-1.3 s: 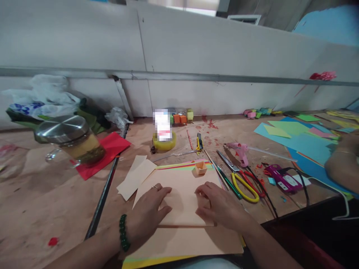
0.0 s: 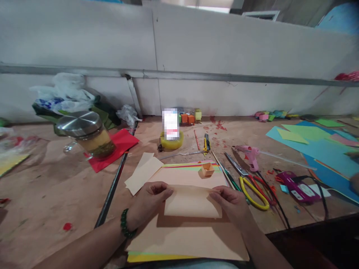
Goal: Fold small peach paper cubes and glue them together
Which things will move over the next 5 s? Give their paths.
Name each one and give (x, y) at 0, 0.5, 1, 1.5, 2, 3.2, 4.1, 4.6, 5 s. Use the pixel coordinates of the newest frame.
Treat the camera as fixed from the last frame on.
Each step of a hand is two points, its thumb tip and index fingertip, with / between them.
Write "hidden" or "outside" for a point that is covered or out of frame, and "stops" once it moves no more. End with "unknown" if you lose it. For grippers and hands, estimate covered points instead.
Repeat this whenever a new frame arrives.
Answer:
square peach paper sheet: (192, 203) (193, 203) (194, 204) (195, 206) (196, 207) (194, 208) (190, 210) (186, 212) (185, 213)
left hand: (174, 190)/(171, 197) (174, 190)/(172, 201) (178, 193)/(170, 208) (176, 194)/(169, 209) (176, 197)/(173, 206) (175, 196)/(169, 208) (172, 215)/(185, 214) (183, 250)/(185, 231) (180, 254)/(180, 237)
right hand: (210, 193)/(208, 195) (212, 192)/(210, 196) (213, 190)/(211, 194) (213, 189)/(213, 196) (212, 190)/(213, 196) (211, 190)/(211, 197) (205, 196)/(201, 191) (195, 223)/(185, 228) (188, 238)/(188, 238)

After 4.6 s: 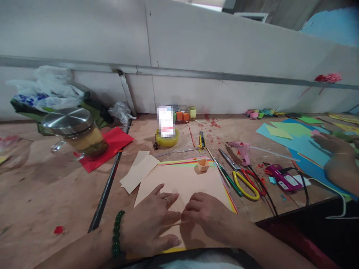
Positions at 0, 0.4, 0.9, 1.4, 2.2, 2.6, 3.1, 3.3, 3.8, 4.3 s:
square peach paper sheet: (183, 207) (182, 208) (181, 208) (184, 206) (186, 204) (187, 205) (189, 206) (191, 205) (187, 207) (183, 208)
left hand: (181, 243)/(182, 224) (179, 247)/(178, 231) (177, 252)/(174, 234) (177, 257)/(168, 237) (178, 231)/(182, 224) (176, 241)/(181, 231) (176, 265)/(180, 234) (176, 267)/(181, 233) outside/(180, 237) (157, 262)/(162, 233)
right hand: (192, 217)/(182, 222) (186, 231)/(186, 232) (187, 230)/(185, 228) (194, 231)/(190, 229) (194, 235)/(196, 232) (201, 235)/(206, 234) (212, 222)/(213, 227) (219, 219)/(216, 223) (194, 227)/(190, 227) (210, 225)/(201, 228)

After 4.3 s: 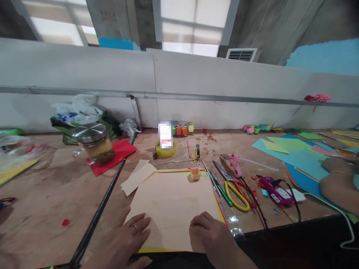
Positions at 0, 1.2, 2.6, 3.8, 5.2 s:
left hand: (144, 260)/(152, 234) (157, 236)/(157, 232) (164, 221)/(178, 208) (163, 208)/(159, 222) (176, 241)/(180, 221)
right hand: (198, 232)/(190, 235) (195, 223)/(196, 228) (192, 207)/(185, 200) (198, 208)/(194, 197) (188, 222)/(185, 223)

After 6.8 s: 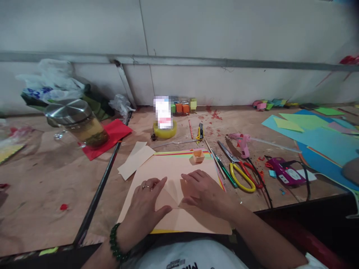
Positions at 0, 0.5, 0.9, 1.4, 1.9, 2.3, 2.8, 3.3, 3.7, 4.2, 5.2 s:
square peach paper sheet: (176, 194) (174, 202) (172, 206) (177, 202) (184, 198) (181, 185) (180, 188) (179, 187) (179, 186) (178, 196) (179, 187)
left hand: (163, 202)/(166, 179) (161, 200)/(167, 190) (160, 213)/(165, 194) (151, 194)/(159, 182) (160, 208)/(172, 201) (161, 195)/(163, 198) (164, 202)/(181, 194) (134, 213)/(152, 207) (154, 200)/(158, 186) (163, 214)/(177, 204) (156, 193)/(161, 174)
right hand: (183, 197)/(180, 177) (183, 196)/(185, 187) (190, 194)/(184, 194) (200, 205)/(194, 207) (198, 207)/(191, 197) (202, 183)/(196, 175) (191, 197)/(186, 193) (215, 192)/(205, 191) (220, 193)/(206, 190) (209, 201)/(212, 188) (202, 188)/(198, 175)

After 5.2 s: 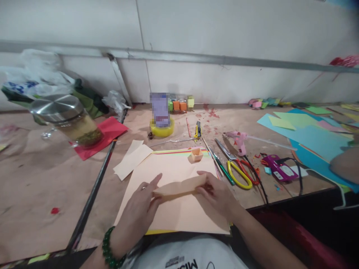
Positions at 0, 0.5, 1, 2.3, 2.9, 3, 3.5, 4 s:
square peach paper sheet: (178, 187) (179, 179) (177, 181) (181, 199) (182, 195) (181, 195) (178, 184) (179, 186)
left hand: (155, 193)/(160, 173) (166, 195)/(171, 179) (179, 215)/(177, 190) (169, 224)/(183, 214) (152, 206)/(168, 198) (150, 203)/(166, 198) (156, 195)/(164, 183) (181, 215)/(177, 192)
right hand: (201, 187)/(197, 174) (199, 182)/(198, 167) (186, 198)/(183, 195) (203, 201)/(196, 201) (208, 189)/(194, 194) (208, 188)/(195, 193) (201, 181)/(195, 174) (193, 191)/(187, 192)

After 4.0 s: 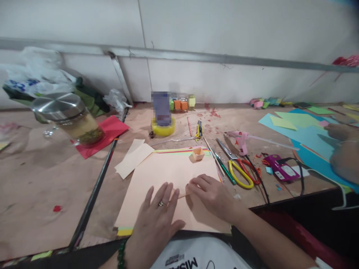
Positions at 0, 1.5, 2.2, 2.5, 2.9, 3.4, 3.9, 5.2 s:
square peach paper sheet: (179, 185) (184, 184) (176, 192) (176, 185) stops
left hand: (182, 214)/(178, 191) (167, 206)/(179, 198) (175, 222)/(173, 205) (171, 215)/(169, 192) (165, 209)/(172, 208) (165, 213)/(176, 205) (163, 213)/(175, 205) (176, 216)/(181, 216)
right hand: (194, 190)/(188, 191) (213, 199)/(207, 196) (190, 200)/(191, 205) (186, 192)/(191, 195) (185, 191)/(188, 194) (185, 190)/(189, 193) (186, 190)/(189, 194) (197, 192)/(190, 176)

